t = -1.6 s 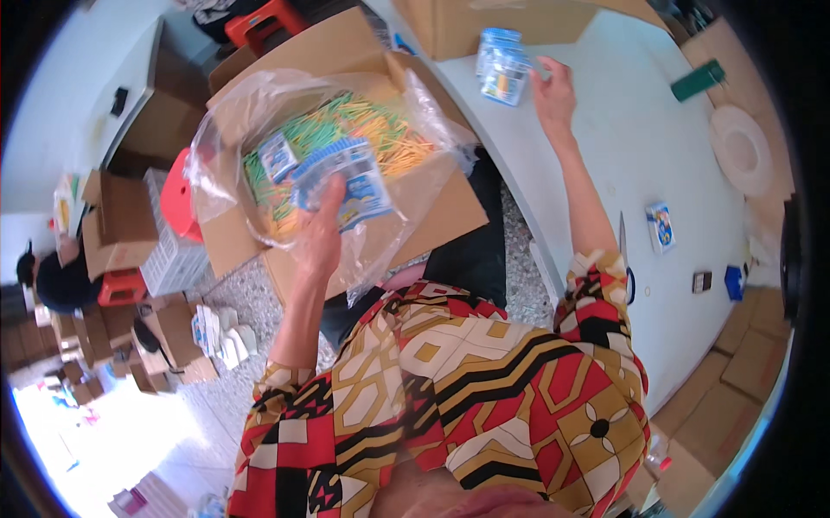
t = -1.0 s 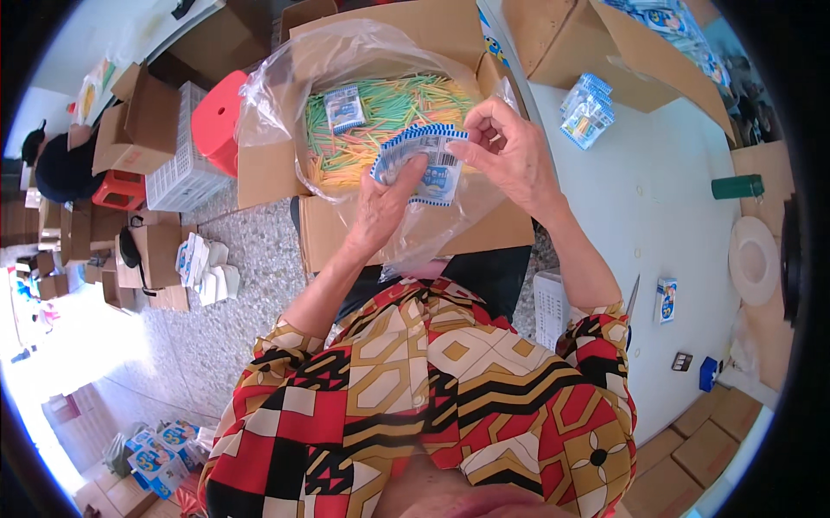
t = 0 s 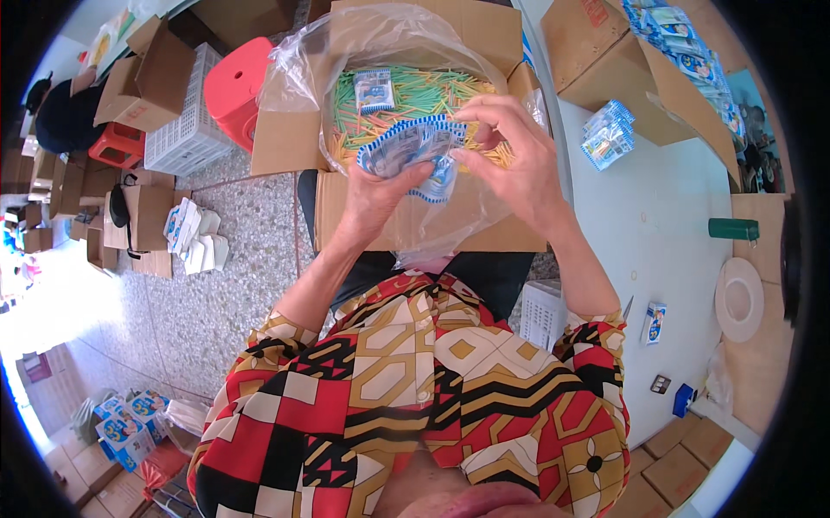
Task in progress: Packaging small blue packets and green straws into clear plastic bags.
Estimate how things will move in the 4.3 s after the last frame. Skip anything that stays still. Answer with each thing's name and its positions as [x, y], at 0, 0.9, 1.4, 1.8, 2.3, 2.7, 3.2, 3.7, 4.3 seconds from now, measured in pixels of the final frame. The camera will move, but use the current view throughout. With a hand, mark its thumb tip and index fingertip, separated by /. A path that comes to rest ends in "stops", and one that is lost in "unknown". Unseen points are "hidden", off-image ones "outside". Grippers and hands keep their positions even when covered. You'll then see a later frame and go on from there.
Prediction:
stack of blue-edged clear packets: [405, 153] [404, 188] [394, 187] [388, 180] [386, 175] [387, 176] [375, 187] stops
blue-edged clear packet: [437, 162] [432, 195] [419, 194] [409, 188] [408, 184] [409, 179] [403, 188] stops
left hand: [428, 165]/[425, 137] [421, 201]/[420, 187] [414, 201]/[416, 185] [412, 193]/[410, 181] [417, 190]/[410, 173] [420, 187]/[412, 166] [405, 201]/[396, 171] stops
right hand: [459, 153]/[460, 120] [442, 200]/[442, 185] [437, 203]/[430, 191] [424, 202]/[421, 187] [426, 194]/[421, 183] [425, 173]/[415, 152] [466, 93]/[464, 86] [450, 101]/[439, 93] [443, 102]/[438, 100]

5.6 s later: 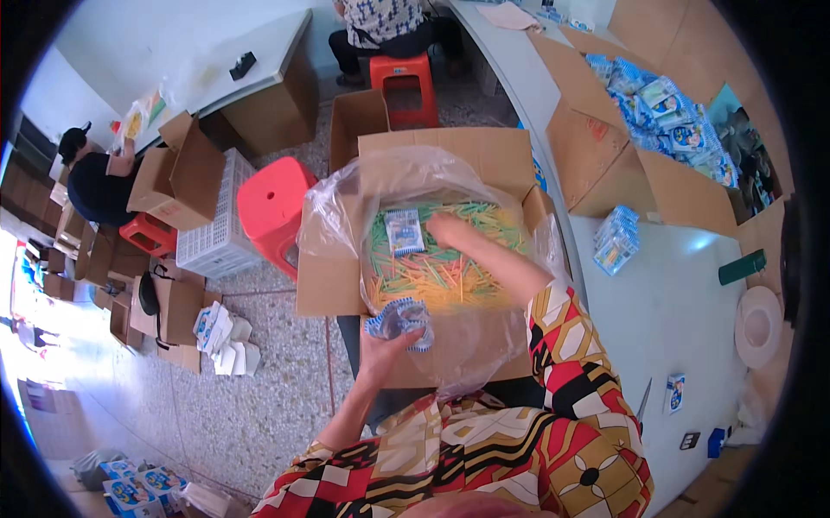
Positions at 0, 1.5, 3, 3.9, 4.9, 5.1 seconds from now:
stack of blue-edged clear packets: [397, 322] [427, 305] [433, 300] [444, 285] [464, 292] [471, 295]
blue-edged clear packet: [415, 322] [450, 307] [455, 308] [490, 285] [598, 253] [598, 253]
bunch of green straws: hidden [509, 249] [475, 282] [490, 287] [596, 258] [596, 258]
left hand: [419, 333]/[409, 307] [445, 319]/[440, 293] [454, 313]/[447, 279] [456, 291]/[457, 272] [468, 295]/[468, 281] [477, 299]/[480, 284]
right hand: [441, 240]/[438, 236] [497, 264]/[494, 258] [465, 284]/[452, 278] [520, 278]/[516, 272] [617, 250]/[624, 243] [571, 262]/[571, 250]

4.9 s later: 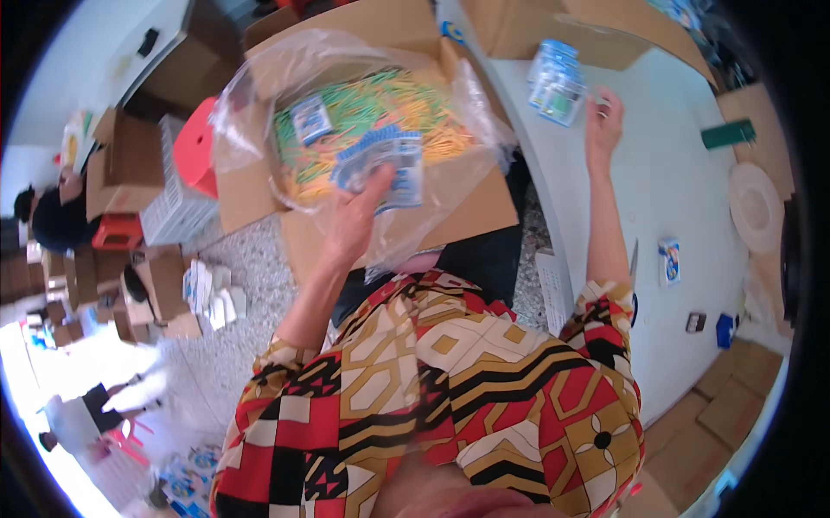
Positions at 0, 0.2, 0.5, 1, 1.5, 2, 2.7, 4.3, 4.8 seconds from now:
stack of blue-edged clear packets: [380, 166] [387, 168] [365, 175] [342, 188] [335, 196] [347, 216] [356, 222] [332, 202] [328, 218]
blue-edged clear packet: hidden [407, 172] [395, 178] [376, 182] [366, 187] [367, 210] [371, 212] [358, 192] [352, 209]
left hand: [384, 169]/[385, 152] [394, 170]/[397, 152] [384, 179]/[382, 157] [371, 198]/[360, 170] [372, 202]/[358, 178] [375, 224]/[366, 208] [384, 228]/[378, 222] [356, 207]/[348, 192] [353, 226]/[340, 205]
right hand: [585, 98]/[593, 91] [520, 108]/[516, 95] [403, 164]/[405, 152] [385, 174]/[377, 150] [377, 187]/[359, 163] [388, 217]/[382, 210] [387, 214]/[373, 205] [366, 130]/[353, 121] [372, 115]/[368, 109]

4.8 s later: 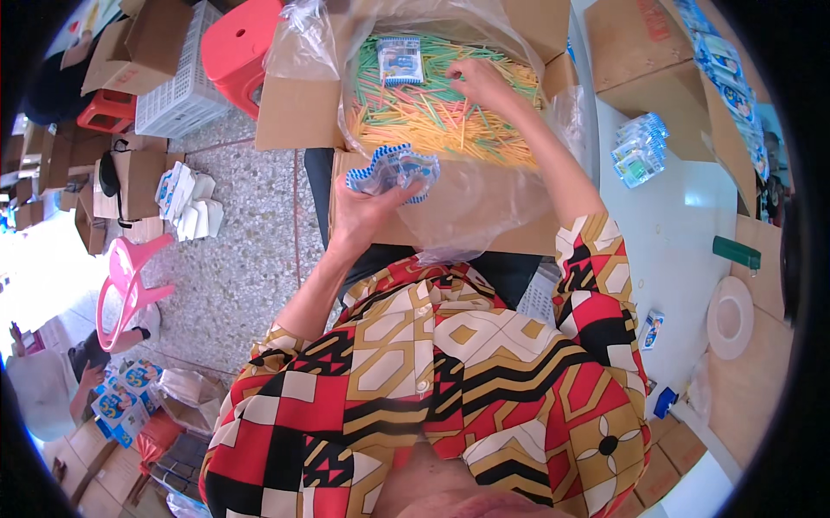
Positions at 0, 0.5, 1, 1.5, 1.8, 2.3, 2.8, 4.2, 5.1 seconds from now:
stack of blue-edged clear packets: [388, 172] [389, 174] [392, 173] [391, 173] [401, 167] [422, 167] [428, 170] [387, 167] [398, 162]
blue-edged clear packet: [418, 174] [420, 177] [425, 174] [421, 174] [434, 170] [458, 173] [465, 174] [423, 165] [439, 161]
bunch of green straws: hidden hidden hidden [464, 64] [504, 134] [519, 143] [492, 150] [425, 157] [444, 152]
left hand: [413, 192]/[405, 163] [412, 195]/[404, 165] [417, 192]/[410, 164] [418, 194]/[410, 163] [425, 189]/[419, 156] [442, 184]/[440, 169] [449, 189]/[445, 175] [413, 183]/[411, 162] [425, 180]/[421, 158]
right hand: [453, 82]/[450, 74] [453, 85]/[446, 78] [451, 83]/[446, 79] [459, 76]/[464, 76] [495, 130]/[497, 132] [516, 142]/[508, 134] [487, 159]/[485, 149] [454, 80]/[452, 78] [490, 83]/[482, 75]

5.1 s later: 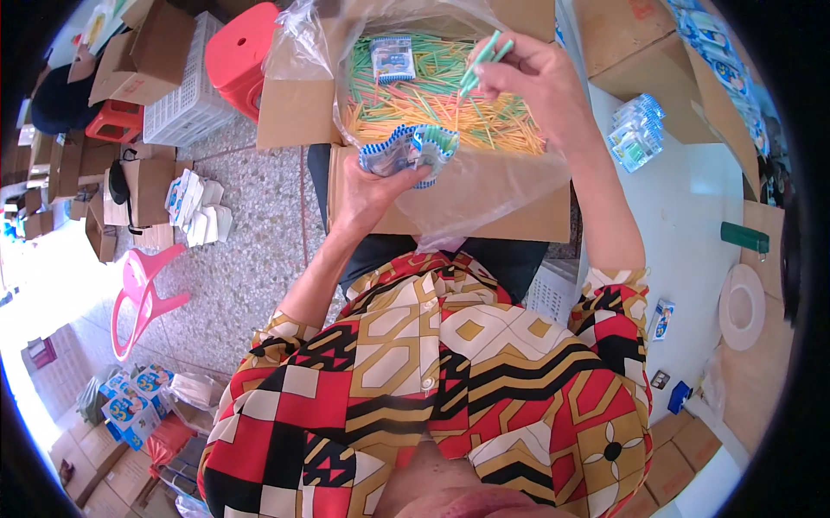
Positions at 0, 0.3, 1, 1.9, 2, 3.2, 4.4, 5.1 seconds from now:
stack of blue-edged clear packets: [396, 154] [409, 151] [415, 147] [422, 137] [428, 138] [453, 146] [419, 146] [410, 158]
blue-edged clear packet: [436, 152] [457, 152] [464, 149] [481, 142] [487, 147] [621, 144] [633, 148] [633, 148]
blue-edged clear packet: hidden hidden hidden hidden hidden hidden [451, 159] [437, 176]
bunch of green straws: [440, 142] [460, 142] [465, 144] [481, 139] [488, 144] [617, 147] [631, 151] [631, 151]
a few green straws: [484, 63] [487, 113] [495, 120] [475, 121] [480, 128] [612, 142] hidden hidden
left hand: [422, 171]/[418, 150] [441, 169]/[437, 145] [448, 166]/[444, 142] [459, 159]/[455, 122] [465, 163]/[464, 128] [465, 148]/[464, 131] [446, 164]/[444, 132] [436, 177]/[431, 161]
right hand: [477, 70]/[470, 63] [481, 129]/[474, 115] [483, 132]/[476, 116] [509, 134]/[490, 119] [506, 144]/[493, 128] [634, 152]/[645, 146] [472, 148]/[470, 128] [457, 186]/[452, 178]

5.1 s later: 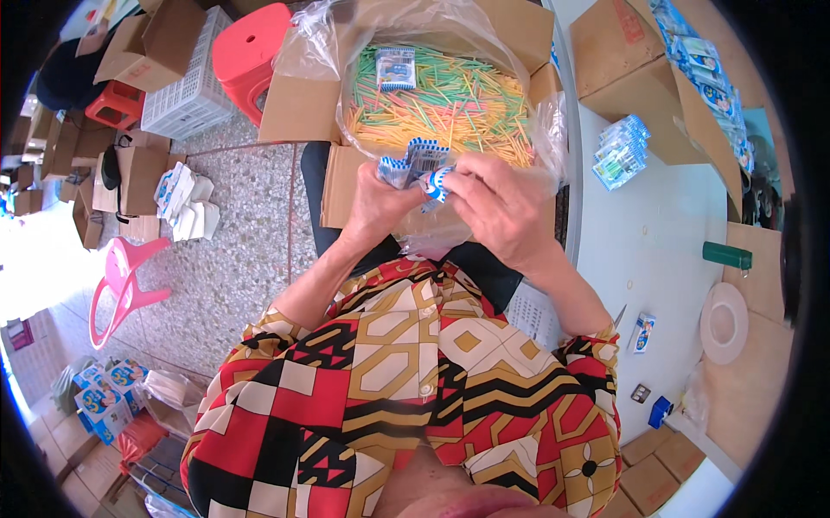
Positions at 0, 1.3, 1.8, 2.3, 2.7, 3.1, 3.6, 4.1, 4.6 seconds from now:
stack of blue-edged clear packets: [411, 166] [384, 162] [381, 164] [388, 167] [382, 165] [387, 160] [404, 162] [424, 163] [425, 153]
blue-edged clear packet: [437, 184] [409, 167] [408, 166] [415, 168] [408, 168] [414, 166] [432, 171] [455, 174] [457, 164]
bunch of green straws: hidden hidden hidden hidden [466, 62] [497, 142] [490, 145] [505, 137] [489, 139]
left hand: [435, 186]/[431, 170] [404, 180]/[396, 152] [402, 179]/[399, 162] [408, 182]/[405, 165] [403, 181]/[402, 161] [413, 177]/[411, 153] [428, 182]/[426, 158] [440, 182]/[434, 178] [449, 174]/[446, 154]
right hand: [457, 194]/[454, 186] [458, 75]/[455, 65] [458, 75]/[452, 68] [462, 78]/[453, 68] [465, 71]/[466, 62] [489, 137]/[493, 139] [483, 153]/[485, 149] [495, 145]/[490, 136] [479, 149]/[475, 135]

